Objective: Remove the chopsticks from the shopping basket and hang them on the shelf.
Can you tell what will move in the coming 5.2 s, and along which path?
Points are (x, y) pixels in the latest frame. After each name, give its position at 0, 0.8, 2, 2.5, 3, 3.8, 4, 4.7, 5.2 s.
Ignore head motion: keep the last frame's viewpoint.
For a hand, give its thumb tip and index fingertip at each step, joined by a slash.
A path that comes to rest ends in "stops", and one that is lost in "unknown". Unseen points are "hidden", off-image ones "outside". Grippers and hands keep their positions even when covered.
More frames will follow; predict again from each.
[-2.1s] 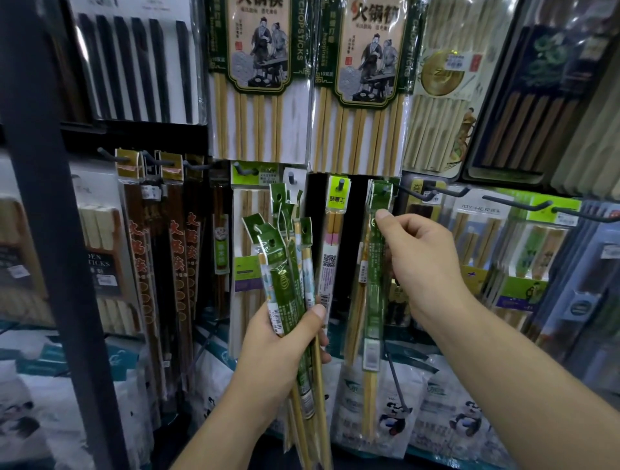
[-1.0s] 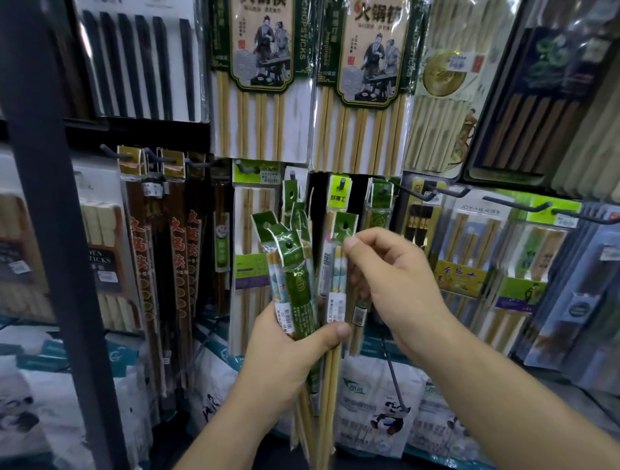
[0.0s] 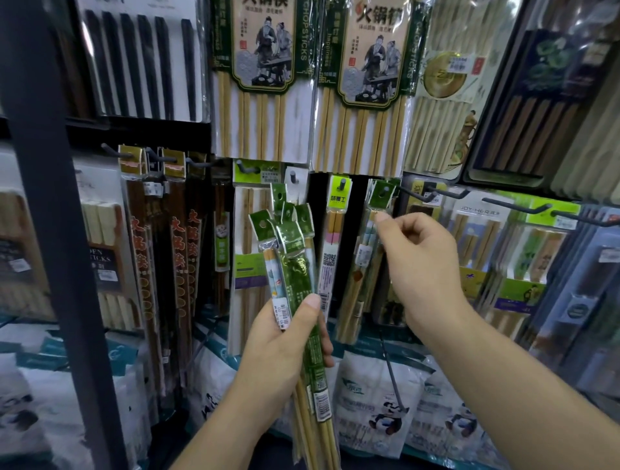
bunch of green-topped chopstick packs: (302, 329) (297, 332) (294, 329) (288, 325) (298, 327) (289, 328) (290, 329) (302, 325) (293, 327)
blue-patterned chopstick pack: hidden (352, 308) (365, 276) hidden hidden hidden hidden hidden hidden
green chopstick pack: (310, 339) (310, 347) (319, 348) (348, 316) (392, 303) (385, 309) (385, 309) (364, 282) hidden
blue-patterned chopstick pack: hidden hidden hidden hidden hidden (303, 333) (306, 333) (326, 325) (359, 295)
red-patterned chopstick pack: hidden hidden hidden hidden hidden (286, 323) (287, 324) (301, 330) (294, 332)
left hand: (319, 298)/(321, 323) (312, 301)/(325, 315) (331, 303)/(324, 304) (322, 302)/(316, 318) (293, 294)/(316, 311) (307, 296)/(315, 322) (310, 298)/(315, 323) (327, 312)/(322, 295) (313, 311)/(313, 303)
right hand: (379, 212)/(384, 241) (364, 231)/(360, 243) (379, 220)/(383, 247) (363, 218)/(356, 229) (392, 194)/(384, 223) (394, 198)/(400, 233) (393, 199)/(398, 234) (338, 239)/(333, 254) (388, 197)/(375, 217)

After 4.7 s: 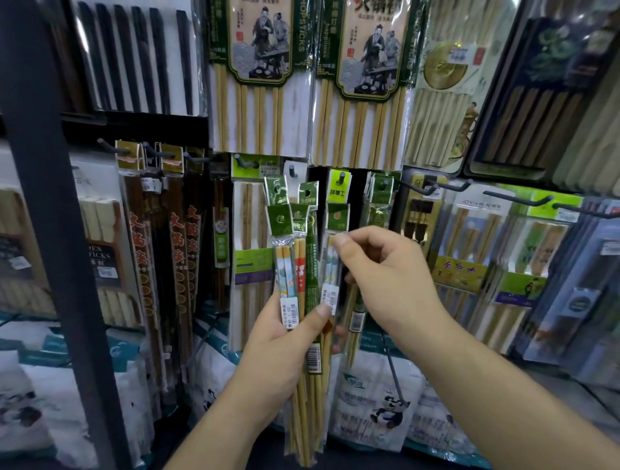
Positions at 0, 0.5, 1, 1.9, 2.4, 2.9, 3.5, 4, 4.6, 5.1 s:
bunch of green-topped chopstick packs: (302, 320) (294, 321) (294, 319) (299, 303) (293, 305) (301, 300) (303, 304) stops
blue-patterned chopstick pack: (326, 320) (359, 289) (369, 296) hidden hidden hidden hidden hidden hidden hidden
green chopstick pack: (313, 310) (305, 312) (306, 309) (359, 291) (372, 299) (371, 276) (365, 288) hidden hidden hidden
green chopstick pack: hidden hidden hidden hidden hidden (329, 278) (350, 283) (370, 300) (374, 305) (377, 305)
red-patterned chopstick pack: (301, 325) (295, 326) (295, 324) (303, 313) (295, 310) (305, 307) (306, 311) stops
left hand: (327, 306)/(322, 289) (314, 306)/(313, 298) (315, 303)/(316, 300) (325, 288)/(338, 282) (314, 277)/(314, 292) (321, 285)/(324, 283) (320, 285)/(334, 276) (323, 288)/(337, 283) (322, 291)/(333, 279) (323, 295)/(333, 289)
right hand: (338, 233)/(332, 248) (388, 191)/(375, 210) (390, 188)/(387, 224) (379, 199)/(372, 222) (391, 188)/(394, 234) (382, 201)/(391, 235) (374, 210)/(373, 240) (382, 202)/(397, 242) (387, 200)/(406, 243) (386, 202)/(408, 248)

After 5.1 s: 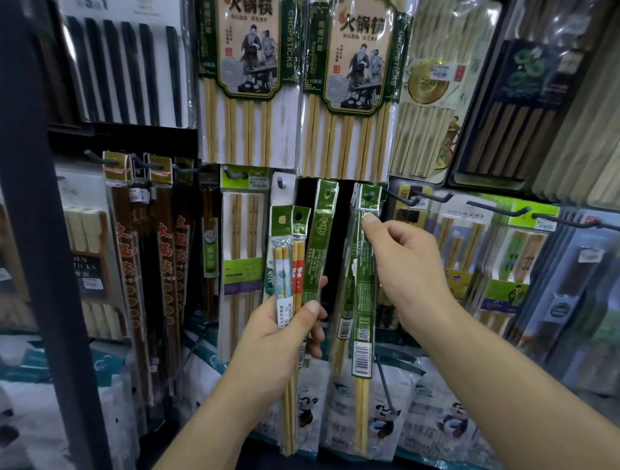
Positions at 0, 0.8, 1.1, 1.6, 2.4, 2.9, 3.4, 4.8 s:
bunch of green-topped chopstick packs: (294, 318) (305, 333) (286, 318) (290, 329) hidden hidden hidden hidden
green chopstick pack: (309, 300) (342, 304) (365, 318) (366, 318) (348, 288) (348, 288) (348, 288) hidden
red-patterned chopstick pack: (295, 325) (311, 333) (290, 318) (296, 324) (320, 323) (367, 319) (370, 316) hidden
blue-patterned chopstick pack: (286, 328) (301, 335) (283, 321) (285, 329) (295, 333) (285, 339) (294, 342) (357, 309)
left hand: (311, 305)/(322, 299) (329, 315)/(340, 293) (306, 295)/(317, 268) (307, 295)/(310, 304) (319, 302)/(328, 297) (302, 288)/(329, 296) (301, 291)/(316, 317) (357, 295)/(365, 282)
right hand: (372, 213)/(394, 258) (359, 223)/(354, 248) (369, 213)/(364, 241) (371, 213)/(372, 246) (351, 237)/(341, 257) (373, 210)/(361, 235) (377, 204)/(372, 240) (377, 205)/(371, 236)

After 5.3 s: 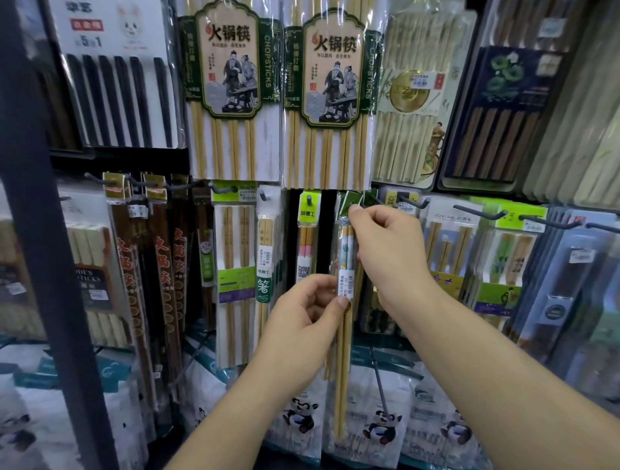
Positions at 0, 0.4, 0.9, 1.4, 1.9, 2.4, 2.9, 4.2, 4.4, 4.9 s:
blue-patterned chopstick pack: (344, 312) (345, 313) (345, 312) (337, 289) (339, 281) (335, 264) (338, 263) hidden hidden hidden
left hand: (344, 295)/(345, 279) (344, 293)/(342, 273) (343, 297)/(343, 280) (344, 240)/(333, 234) (344, 220)/(335, 215) (341, 220)/(328, 224) (338, 360)/(321, 351) outside outside outside
right hand: (356, 203)/(358, 239) (357, 200)/(360, 236) (360, 206)/(366, 243) (354, 250)/(356, 238) (348, 258)/(349, 236) (338, 265)/(344, 245) (365, 407)/(361, 403) outside outside outside

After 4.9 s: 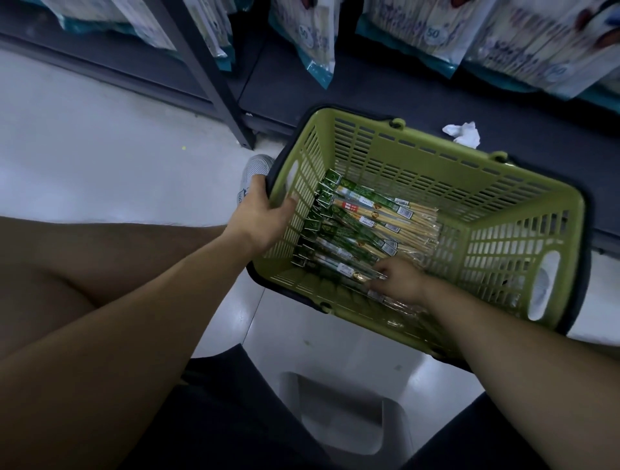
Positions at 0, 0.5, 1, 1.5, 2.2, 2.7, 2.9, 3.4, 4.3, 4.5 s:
bunch of green-topped chopstick packs: (358, 274) (335, 207) (273, 188) (275, 177) (281, 182) (299, 196) (267, 180) (270, 183) (275, 185) (296, 185)
orange-patterned chopstick pack: hidden hidden hidden hidden hidden hidden hidden hidden (366, 240) (354, 184)
left hand: (295, 194)/(281, 190) (343, 196)/(346, 208) (292, 175)/(282, 185) (294, 168)/(287, 176) (298, 171)/(292, 180) (317, 175)/(315, 178) (284, 165)/(276, 165) (287, 167)/(277, 167) (293, 166)/(282, 170) (318, 163)/(310, 164)
right hand: (361, 283)/(368, 279) (339, 226)/(338, 223) (365, 270)/(372, 249) (361, 269)/(364, 250) (357, 247)/(362, 249) (306, 209)/(308, 215) (340, 201)/(335, 206) (348, 275)/(356, 251) (354, 243)/(355, 241) (343, 191)/(346, 190)

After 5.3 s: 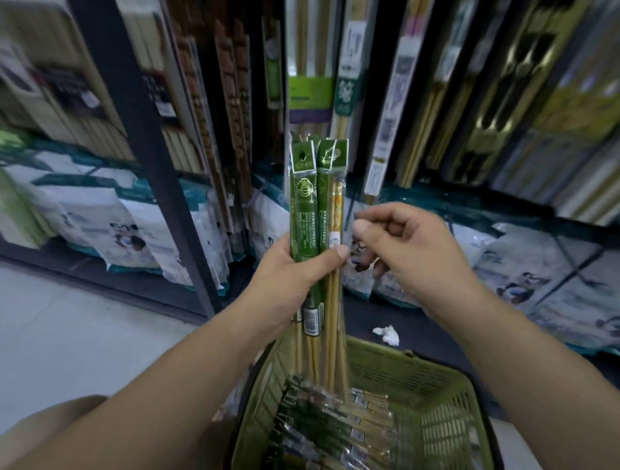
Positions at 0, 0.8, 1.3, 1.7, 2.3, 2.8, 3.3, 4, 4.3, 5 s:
bunch of green-topped chopstick packs: (316, 266) (347, 151) (359, 153) (359, 158) (359, 157) (349, 157) (364, 157) (362, 165) stops
orange-patterned chopstick pack: (333, 266) (463, 103) (472, 102) (476, 97) (466, 97) (457, 60) (456, 32) (456, 32) hidden hidden
blue-patterned chopstick pack: hidden (369, 163) (382, 167) (383, 173) (384, 178) (381, 180) (399, 173) (457, 99) (448, 88) (461, 58)
left hand: (349, 252)/(336, 242) (379, 118)/(372, 117) (399, 128)/(383, 127) (403, 138)/(380, 136) (414, 138)/(384, 145) (412, 147)/(374, 148) (426, 142)/(389, 145) (404, 142)/(390, 141) (405, 138)/(391, 141) (422, 137)/(393, 148)
right hand: (355, 225)/(356, 221) outside outside/(497, 3) outside outside outside/(497, 28) (428, 48)/(417, 71) outside outside/(498, 5) (419, 48)/(404, 87)

